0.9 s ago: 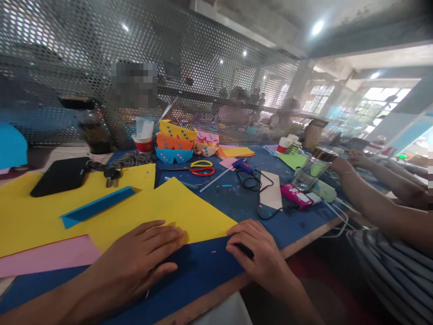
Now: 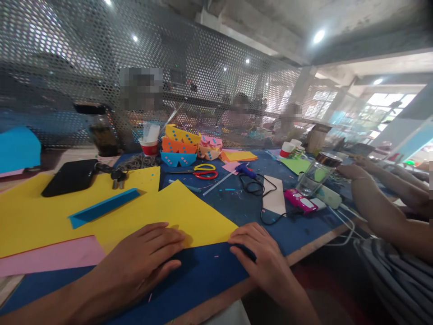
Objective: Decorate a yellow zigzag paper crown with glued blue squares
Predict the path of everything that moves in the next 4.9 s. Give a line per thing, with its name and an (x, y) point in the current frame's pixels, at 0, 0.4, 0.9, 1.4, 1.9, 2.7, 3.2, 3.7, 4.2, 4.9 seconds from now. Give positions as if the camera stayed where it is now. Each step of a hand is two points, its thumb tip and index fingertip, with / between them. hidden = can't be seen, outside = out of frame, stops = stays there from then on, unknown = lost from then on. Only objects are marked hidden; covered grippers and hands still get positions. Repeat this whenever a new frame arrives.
folded yellow paper sheet: (176, 218) (176, 218) (176, 218) (177, 218) (177, 218) (173, 212) (191, 202) (199, 238) (185, 247) (182, 243)
left hand: (177, 263)/(191, 245) (177, 259)/(190, 245) (176, 252)/(187, 246) (154, 250)/(166, 246) (155, 253)/(167, 248) (155, 238)/(161, 237) (140, 230)/(148, 225) (131, 197)/(143, 194) (146, 215)/(152, 193) (157, 226)/(160, 223)
right hand: (233, 247)/(229, 245) (234, 247)/(229, 245) (229, 242)/(227, 243) (232, 240)/(232, 247) (234, 243)/(227, 253) (199, 226)/(197, 233) (225, 202)/(222, 204) (231, 183)/(230, 183) (206, 192)/(202, 192) (202, 200)/(196, 196)

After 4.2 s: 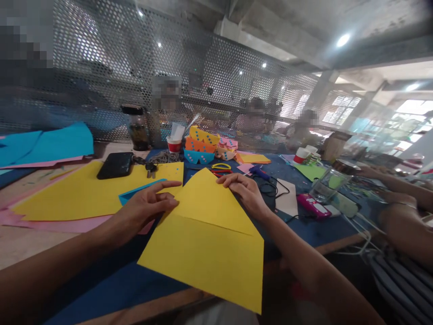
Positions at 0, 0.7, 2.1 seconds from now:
left hand: (180, 199)/(181, 183) (187, 210)/(186, 208) unknown
right hand: (228, 185)/(225, 185) (222, 193)/(217, 189) (259, 232)/(244, 226)

